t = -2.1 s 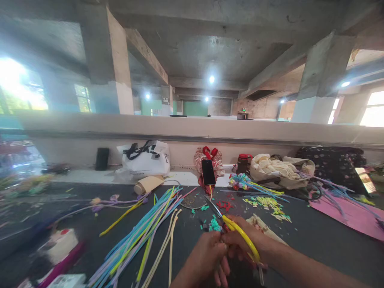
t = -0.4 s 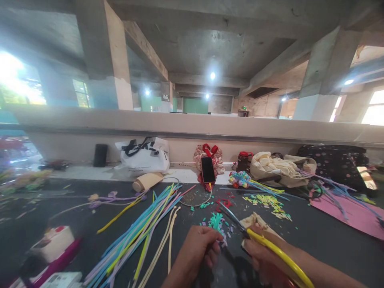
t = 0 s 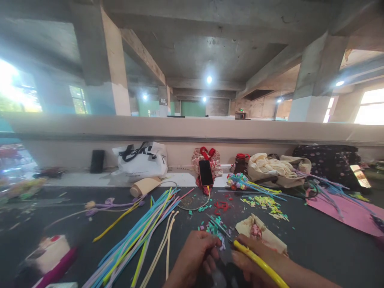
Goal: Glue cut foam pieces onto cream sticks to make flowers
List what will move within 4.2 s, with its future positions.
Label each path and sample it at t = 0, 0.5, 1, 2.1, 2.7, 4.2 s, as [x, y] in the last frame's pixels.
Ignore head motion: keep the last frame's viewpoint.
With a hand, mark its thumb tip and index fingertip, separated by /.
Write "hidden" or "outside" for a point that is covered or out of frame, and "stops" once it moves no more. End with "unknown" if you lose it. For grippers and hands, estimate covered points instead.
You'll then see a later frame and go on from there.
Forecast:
scissors with yellow and red handles: [241, 249] [237, 244] [243, 237] [234, 248] [245, 256] [227, 224]
left hand: [219, 241]/[223, 249] [218, 244]/[221, 250] [216, 238]/[219, 244] [215, 242]/[219, 248] [217, 238]/[219, 244] [223, 252]/[224, 261]
right hand: [232, 258]/[236, 261] [228, 247]/[232, 256] [234, 241]/[239, 260] [228, 254]/[232, 261] [237, 265]/[240, 263] [224, 239]/[219, 224]

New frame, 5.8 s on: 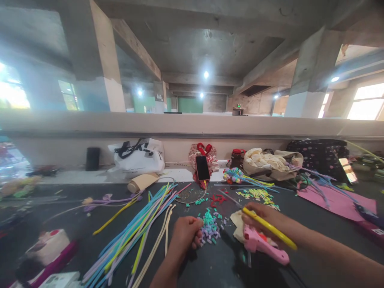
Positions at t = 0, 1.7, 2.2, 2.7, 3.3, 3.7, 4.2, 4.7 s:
scissors with yellow and red handles: [252, 216] [278, 222] stops
left hand: [203, 221]/[202, 230] [217, 277]/[221, 262] [187, 217]/[189, 217] [189, 219]/[192, 221] [188, 218]/[192, 219] [190, 219]/[194, 222] [191, 220]/[194, 222] [191, 220]/[194, 225]
right hand: [243, 218]/[244, 218] [244, 238]/[248, 247] [248, 257]/[242, 258] [249, 266]/[247, 259] [238, 253]/[233, 253] [242, 237]/[241, 240] [245, 258]/[244, 256] [213, 225]/[213, 224]

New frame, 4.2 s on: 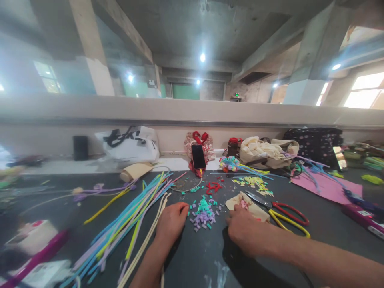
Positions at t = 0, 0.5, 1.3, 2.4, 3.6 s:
left hand: [187, 208]/[190, 209] [186, 208]/[190, 213] [206, 232]/[210, 228] [191, 211]/[195, 210] [200, 207]/[200, 202]
right hand: [239, 241]/[238, 240] [208, 212]/[208, 211] [242, 194]/[238, 196] [212, 203]/[209, 206] [216, 228]/[210, 230]

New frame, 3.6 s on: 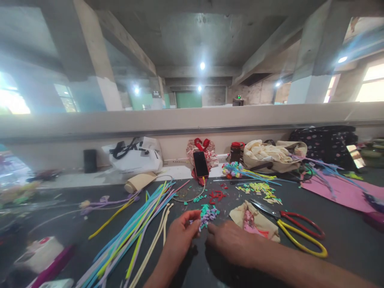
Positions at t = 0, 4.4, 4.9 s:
long cream stick: [164, 234] [166, 244] [157, 235]
left hand: [202, 220]/[202, 214] [165, 244]/[167, 248] [156, 242]/[159, 240]
right hand: [220, 243]/[214, 245] [238, 240]/[238, 256] unknown

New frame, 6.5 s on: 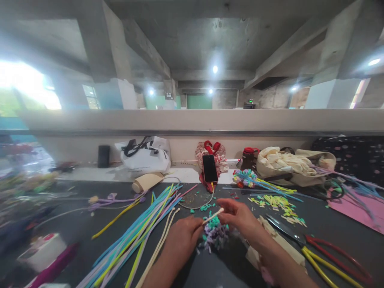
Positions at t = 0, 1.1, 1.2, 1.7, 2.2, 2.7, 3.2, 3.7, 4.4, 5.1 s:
long cream stick: [205, 222] [223, 265] [214, 259] [196, 257] [202, 265] [211, 269] [220, 270] [218, 272] [212, 265] [200, 260]
left hand: [205, 225]/[208, 233] [233, 229]/[228, 236] [222, 221]/[217, 227] [207, 212]/[206, 214] [217, 218]/[215, 224] [226, 227]/[223, 234] [235, 232]/[230, 240] [234, 230]/[230, 238] [225, 221]/[223, 226] [214, 214]/[213, 215]
right hand: [219, 215]/[215, 206] [227, 213]/[228, 223] [228, 211]/[226, 222] [225, 237]/[218, 236] [223, 231]/[219, 233] [287, 231]/[290, 242] [297, 252]/[292, 255] [252, 245]/[248, 234] [247, 198]/[247, 202] [241, 161]/[244, 163]

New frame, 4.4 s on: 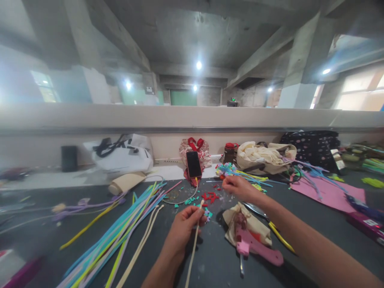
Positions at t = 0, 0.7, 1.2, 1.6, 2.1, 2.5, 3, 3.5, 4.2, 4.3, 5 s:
long cream stick: [194, 249] [182, 247] [183, 247] [183, 241] [183, 241] [183, 244] [182, 244] [177, 244] [182, 244] [184, 243] [189, 241]
small teal foam piece: hidden hidden [192, 196] [189, 201] [187, 202] [188, 200] hidden hidden hidden hidden hidden
left hand: [206, 210]/[204, 215] [196, 204]/[195, 206] [193, 201]/[192, 206] [191, 202]/[193, 207] [188, 200]/[192, 208] [187, 202]/[192, 204] [194, 206]/[194, 201] [174, 201]/[174, 197] [183, 201]/[188, 201] [185, 201]/[192, 202] [189, 203]/[196, 202]
right hand: [225, 187]/[225, 191] [220, 155]/[223, 156] [190, 192]/[191, 187] [193, 198]/[189, 197] [191, 207]/[188, 208] [193, 202]/[189, 202] [195, 206]/[188, 193] [217, 195]/[217, 201] [223, 163]/[220, 163] [204, 194]/[201, 193] [195, 210]/[194, 210]

